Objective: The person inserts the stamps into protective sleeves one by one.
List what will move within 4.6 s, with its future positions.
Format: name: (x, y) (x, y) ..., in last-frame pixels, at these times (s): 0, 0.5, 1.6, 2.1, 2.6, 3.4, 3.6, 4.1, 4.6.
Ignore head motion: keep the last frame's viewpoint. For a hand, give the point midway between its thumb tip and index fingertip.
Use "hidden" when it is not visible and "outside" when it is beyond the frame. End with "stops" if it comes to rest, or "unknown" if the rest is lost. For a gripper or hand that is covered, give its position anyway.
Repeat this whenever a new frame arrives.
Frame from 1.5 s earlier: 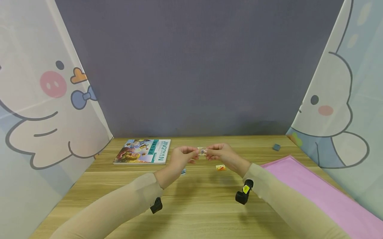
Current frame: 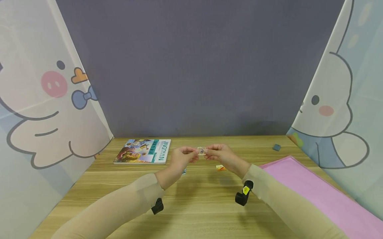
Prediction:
small white stamp with dark emblem: (202, 151) (203, 152) (201, 155) (201, 158) (200, 164) (200, 169) stops
clear plastic sleeve: (201, 151) (202, 152) (201, 155) (201, 158) (200, 164) (200, 169) stops
left hand: (198, 153) (198, 154) (197, 157) (197, 161) (195, 168) (193, 173) (192, 173) stops
right hand: (204, 153) (206, 152) (205, 155) (204, 159) (203, 166) (204, 172) stops

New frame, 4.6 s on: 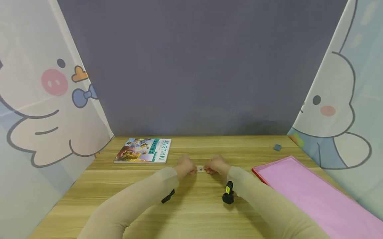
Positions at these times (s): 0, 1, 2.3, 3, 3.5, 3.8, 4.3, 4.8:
yellow and orange stamp: (221, 168) (221, 168) (220, 168) (221, 167) (222, 162) (219, 156) (219, 148) (217, 140)
clear plastic sleeve: hidden hidden (226, 182) (225, 180) (223, 179) (221, 163) (213, 152) (206, 144)
left hand: (191, 170) (208, 168) (224, 187) (223, 187) (223, 183) (221, 169) (210, 154) (205, 148)
right hand: (204, 172) (213, 156) (221, 170) (223, 170) (222, 165) (221, 159) (220, 148) (217, 141)

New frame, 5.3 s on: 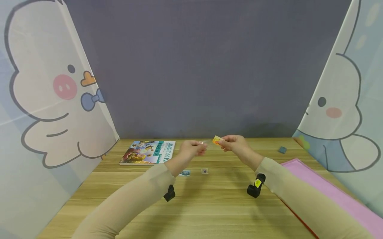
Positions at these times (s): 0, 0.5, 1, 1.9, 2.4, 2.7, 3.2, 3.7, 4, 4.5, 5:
yellow and orange stamp: (218, 141) (217, 143) (215, 143) (214, 144) (214, 145) (214, 145) (214, 145) (214, 146) (213, 146) (210, 146) (209, 146)
right hand: (219, 143) (218, 145) (217, 147) (215, 148) stops

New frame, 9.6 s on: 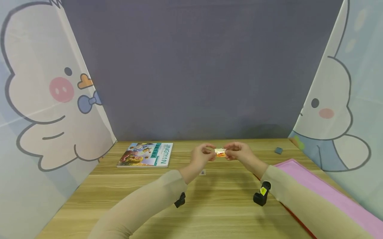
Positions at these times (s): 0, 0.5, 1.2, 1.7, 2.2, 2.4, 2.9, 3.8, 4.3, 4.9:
yellow and orange stamp: (220, 153) (225, 157) (227, 161) (227, 165) (227, 167) stops
clear plastic sleeve: (220, 153) (225, 157) (227, 161) (227, 165) (227, 167) stops
left hand: (217, 153) (220, 158) (223, 162) (224, 166) (225, 169) (224, 169) (223, 170) (226, 170) (224, 163) (218, 152)
right hand: (225, 152) (229, 156) (231, 161) (234, 166) (233, 169) (233, 170) (233, 170) (233, 170) (235, 164) (229, 151)

